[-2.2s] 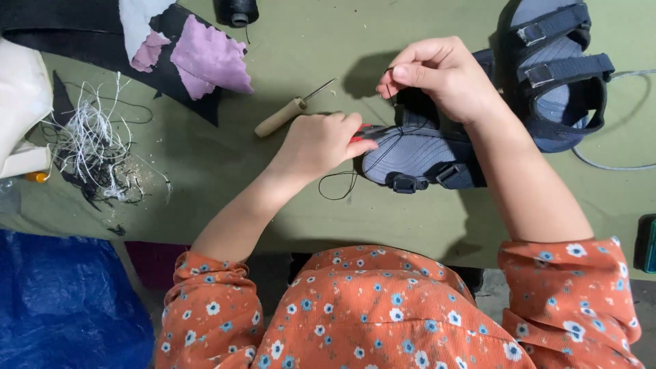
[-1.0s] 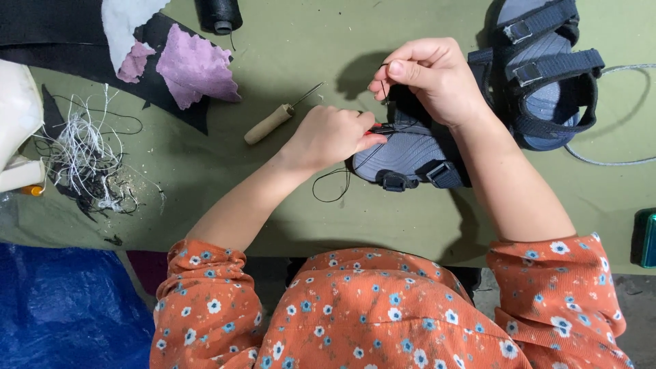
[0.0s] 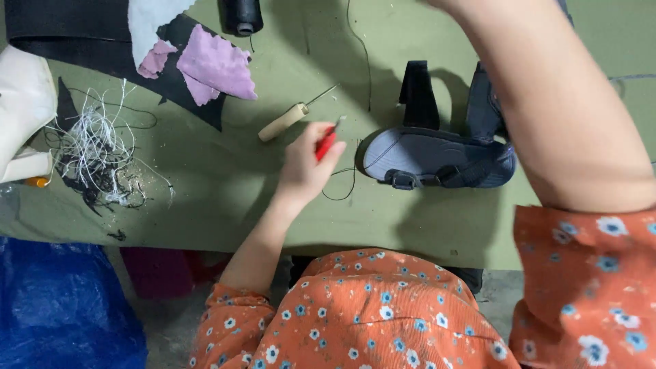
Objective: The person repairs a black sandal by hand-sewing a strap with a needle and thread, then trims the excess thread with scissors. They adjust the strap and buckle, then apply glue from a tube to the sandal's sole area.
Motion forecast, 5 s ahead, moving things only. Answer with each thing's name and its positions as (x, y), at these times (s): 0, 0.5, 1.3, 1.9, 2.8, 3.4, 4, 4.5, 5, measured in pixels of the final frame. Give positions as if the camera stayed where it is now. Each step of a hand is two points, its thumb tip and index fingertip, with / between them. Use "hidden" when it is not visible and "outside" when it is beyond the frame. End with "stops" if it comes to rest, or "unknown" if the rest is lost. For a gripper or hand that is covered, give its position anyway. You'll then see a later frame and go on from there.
black and grey strap sandal: (439, 156) (426, 159) (428, 160) (440, 158) (440, 158) (441, 158) (424, 153) (430, 156) (431, 160)
red thread snips: (327, 142) (370, 158) (366, 120) (364, 141) (384, 136) (355, 135) (191, 148) stops
black thread piece: (344, 182) (344, 182) (344, 182) (386, 124) (400, 122) (417, 80) (350, 91) stops
left hand: (343, 147)/(335, 130) (384, 164)/(373, 140) (368, 125)/(363, 124) (381, 147)/(352, 147) (395, 144)/(373, 137) (373, 142)/(350, 137) (202, 143)/(193, 143) stops

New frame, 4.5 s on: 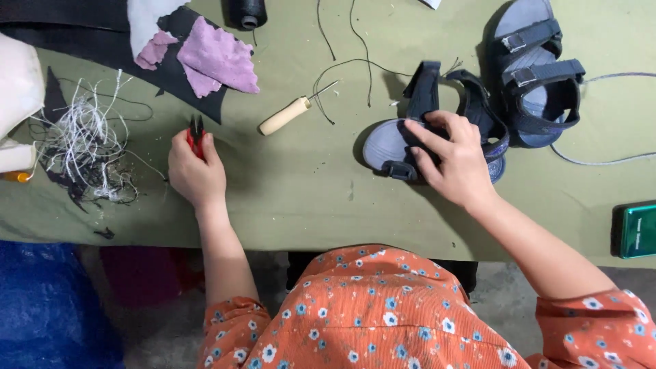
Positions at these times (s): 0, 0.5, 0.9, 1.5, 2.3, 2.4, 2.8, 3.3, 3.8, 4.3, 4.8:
black and grey strap sandal: (430, 149) (432, 152) (437, 153) (439, 155) (397, 152) (401, 152) (412, 102) (410, 97) (417, 116) (410, 115) (406, 120)
left hand: (207, 134)/(191, 134) (203, 135)/(189, 134) (205, 139)/(188, 136) (356, 199)/(346, 161) (380, 124)/(379, 106) (374, 102)/(379, 99) (401, 74)/(394, 41) (377, 75)/(392, 53) (404, 89)/(408, 67) (384, 69)/(401, 60) (392, 85)/(397, 54)
right hand: (416, 149)/(408, 124) (411, 152)/(411, 135) (556, 210)/(536, 207) (484, 180)/(502, 148) (474, 150)/(487, 110) (459, 131)/(469, 99) (452, 66)/(465, 40) (499, 74)/(484, 54) (517, 73)/(538, 71) (477, 27)/(472, 30) (407, 65)/(411, 63)

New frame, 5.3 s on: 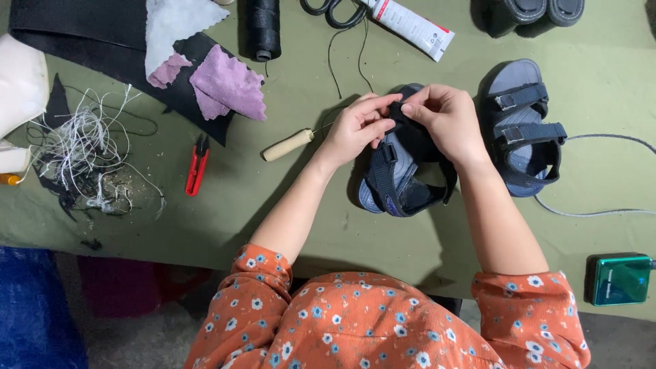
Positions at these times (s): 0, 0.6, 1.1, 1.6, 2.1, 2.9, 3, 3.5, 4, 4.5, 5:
black and grey strap sandal: (398, 157) (396, 155) (398, 155) (399, 154) (396, 154) (398, 153) (397, 154) (395, 155) (420, 168) (425, 189) (530, 270)
left hand: (391, 123)/(396, 97) (394, 125)/(398, 97) (396, 126)/(402, 102) (401, 127)/(407, 102) (390, 122)/(395, 96) (398, 123)/(403, 99) (399, 123)/(403, 98) (398, 116)/(389, 109) (412, 129)/(407, 134) (465, 124)/(458, 133) (485, 195)/(467, 211)
right hand: (402, 106)/(405, 106) (404, 112)/(406, 112) (403, 119)/(407, 115) (408, 116)/(406, 115) (402, 108)/(419, 84) (401, 124)/(408, 99) (402, 123)/(407, 99) (388, 131)/(396, 99) (424, 144)/(435, 121) (439, 161)/(455, 148) (542, 231)/(572, 219)

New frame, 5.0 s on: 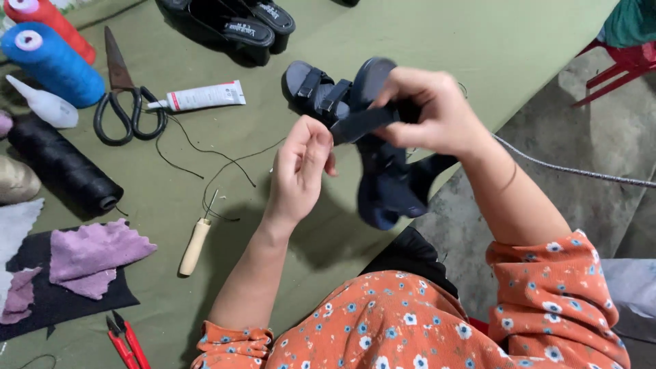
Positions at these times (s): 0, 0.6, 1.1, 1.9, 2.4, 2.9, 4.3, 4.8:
black and grey strap sandal: (387, 149) (315, 174) (301, 173) (293, 176) (296, 173) (297, 176) (292, 178) (290, 183)
left hand: (325, 133)/(331, 153) (289, 131)/(297, 162) (251, 148)/(260, 177) (256, 142)/(260, 148) (272, 146)/(269, 141) (286, 150)/(287, 136) (280, 177)/(258, 137) (275, 173)/(270, 152)
right hand: (373, 127)/(376, 108) (297, 155)/(297, 138) (276, 159)/(268, 150) (277, 121)/(250, 125) (280, 109)/(253, 124) (279, 111)/(257, 128) (295, 140)/(298, 141) (288, 148)/(306, 149)

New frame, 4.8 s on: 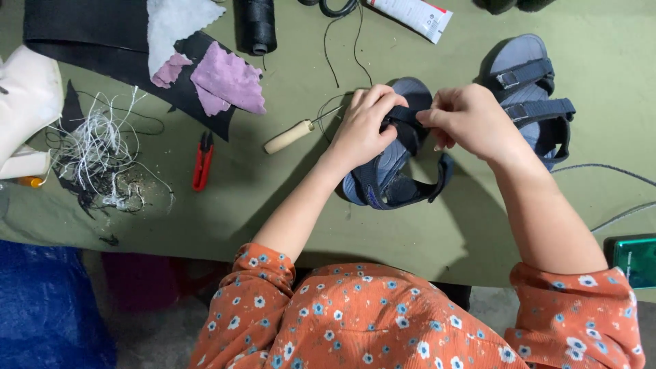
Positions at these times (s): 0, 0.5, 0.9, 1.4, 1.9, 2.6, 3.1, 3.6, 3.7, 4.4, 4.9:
left hand: (390, 130)/(403, 108) (389, 131)/(393, 103) (390, 130)/(390, 113) (386, 129)/(381, 107) (386, 130)/(391, 105) (385, 130)/(389, 111) (387, 133)/(394, 107) (423, 130)/(423, 118) (420, 123)/(419, 115) (391, 112)/(390, 114) (383, 121)/(377, 121)
right hand: (419, 120)/(435, 136) (422, 95)/(427, 107) (416, 99)/(430, 111) (366, 87)/(374, 99) (420, 98)/(426, 115) (429, 128)/(433, 106) (431, 131)/(430, 117) (433, 136)/(432, 115) (424, 124)/(428, 110) (396, 121)/(406, 116) (386, 126)/(395, 126)

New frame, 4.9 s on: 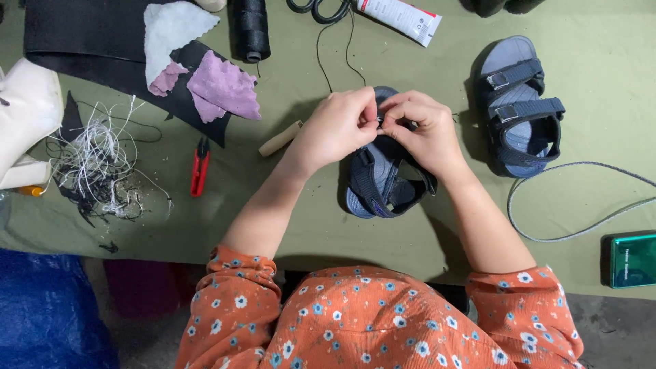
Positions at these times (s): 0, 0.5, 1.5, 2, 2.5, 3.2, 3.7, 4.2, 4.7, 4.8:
black and grey strap sandal: (381, 160) (383, 161) (393, 159) (394, 161) (389, 159) (406, 157) (399, 154) (397, 155) (397, 157) (394, 165)
left hand: (374, 122)/(367, 122) (375, 127)/(373, 128) (395, 142)/(405, 113) (419, 146)/(429, 133) (403, 140)/(424, 122) (374, 131)/(387, 105) (380, 139)/(375, 114) (339, 132)/(345, 121) (369, 161)/(356, 137) (380, 155)/(357, 115)
right hand: (377, 127)/(386, 127) (379, 138)/(386, 116) (439, 129)/(437, 125) (428, 139)/(425, 148) (422, 134)/(422, 141) (414, 133)/(413, 134) (416, 119)/(408, 125) (489, 141)/(454, 122) (412, 181)/(425, 167) (408, 185)/(422, 171)

